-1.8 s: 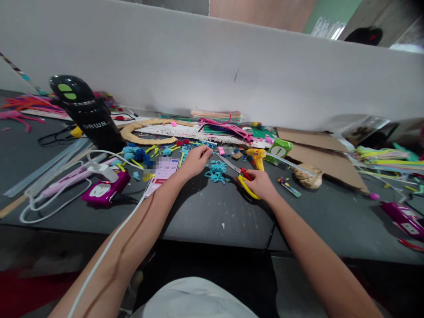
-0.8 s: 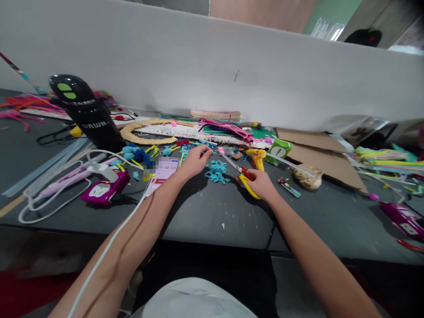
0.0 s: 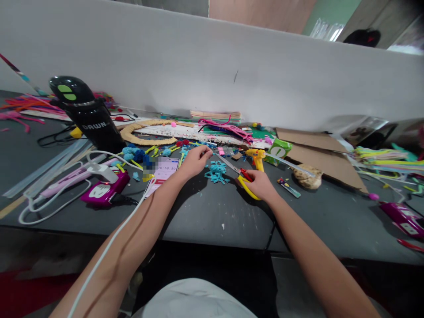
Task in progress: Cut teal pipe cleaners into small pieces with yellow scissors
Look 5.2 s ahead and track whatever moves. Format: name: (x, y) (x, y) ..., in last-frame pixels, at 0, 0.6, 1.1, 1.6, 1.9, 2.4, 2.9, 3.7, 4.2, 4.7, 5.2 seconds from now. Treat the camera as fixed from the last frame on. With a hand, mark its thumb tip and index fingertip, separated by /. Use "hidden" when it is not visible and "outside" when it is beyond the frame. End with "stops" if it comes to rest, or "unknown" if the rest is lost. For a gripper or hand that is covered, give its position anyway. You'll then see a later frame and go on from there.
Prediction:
left hand: (212, 152)/(212, 157) (213, 153)/(211, 157) (213, 153)/(212, 157) (213, 152)/(212, 157) (212, 152)/(212, 157) (212, 153)/(212, 157) (213, 153)/(212, 156) (195, 155)/(193, 159) (201, 157)/(197, 161) (207, 166)/(207, 167) (200, 149)/(201, 151)

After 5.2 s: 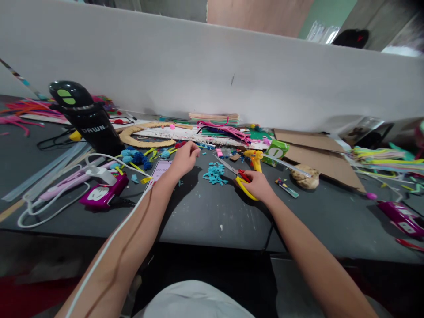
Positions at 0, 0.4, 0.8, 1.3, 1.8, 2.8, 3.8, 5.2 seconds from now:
teal pipe cleaner piece: (200, 149) (210, 152) stops
left hand: (198, 151)/(199, 152) (210, 156)/(210, 156) (211, 154)/(209, 159) (209, 152)/(206, 159) (211, 154)/(209, 160) (211, 153)/(210, 159) stops

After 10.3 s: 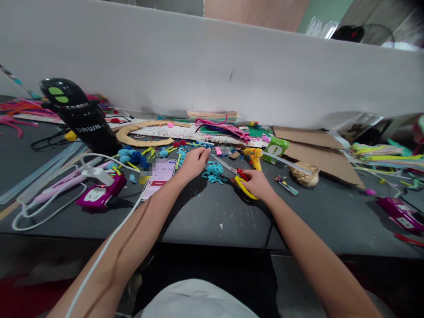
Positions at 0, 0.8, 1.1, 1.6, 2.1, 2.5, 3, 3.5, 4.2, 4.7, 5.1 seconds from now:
teal pipe cleaner piece: (211, 152) (211, 152) (211, 152) (201, 152) hidden hidden hidden hidden hidden hidden hidden
left hand: (210, 150)/(206, 161) (211, 149)/(206, 161) (210, 149)/(206, 161) (202, 152)/(197, 162) (194, 156)/(190, 161) (195, 151)/(195, 154) (208, 157)/(205, 158) (203, 155)/(203, 153) (208, 149)/(203, 157) stops

